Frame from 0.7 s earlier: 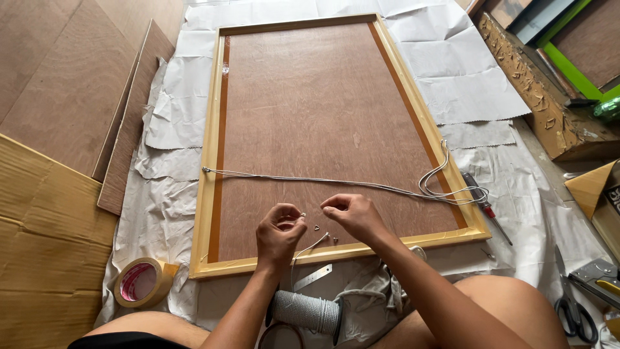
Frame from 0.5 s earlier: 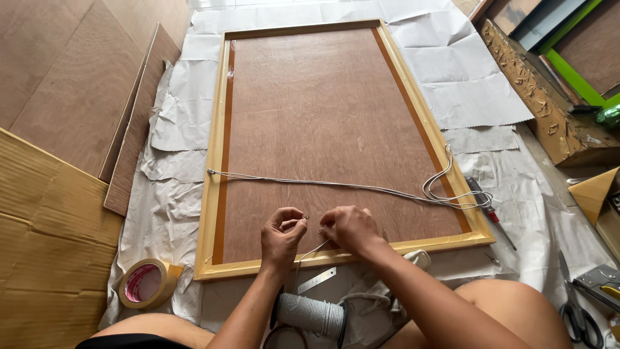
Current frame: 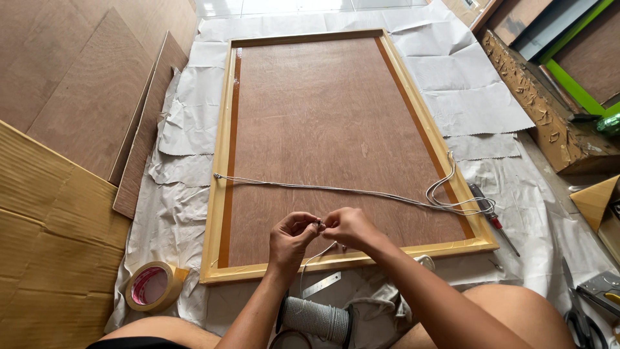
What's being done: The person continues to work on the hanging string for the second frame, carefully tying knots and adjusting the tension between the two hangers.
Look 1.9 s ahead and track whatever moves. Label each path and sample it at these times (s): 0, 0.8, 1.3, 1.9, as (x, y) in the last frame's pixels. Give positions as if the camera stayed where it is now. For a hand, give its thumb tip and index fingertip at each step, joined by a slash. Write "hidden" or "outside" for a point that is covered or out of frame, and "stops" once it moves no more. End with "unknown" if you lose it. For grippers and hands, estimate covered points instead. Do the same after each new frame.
left hand: (320, 224)/(317, 219) (320, 227)/(318, 226) (323, 229)/(325, 229) (327, 231)/(326, 228)
right hand: (321, 237)/(320, 235) (327, 229)/(326, 231) (336, 230)/(328, 226) (328, 231)/(326, 234)

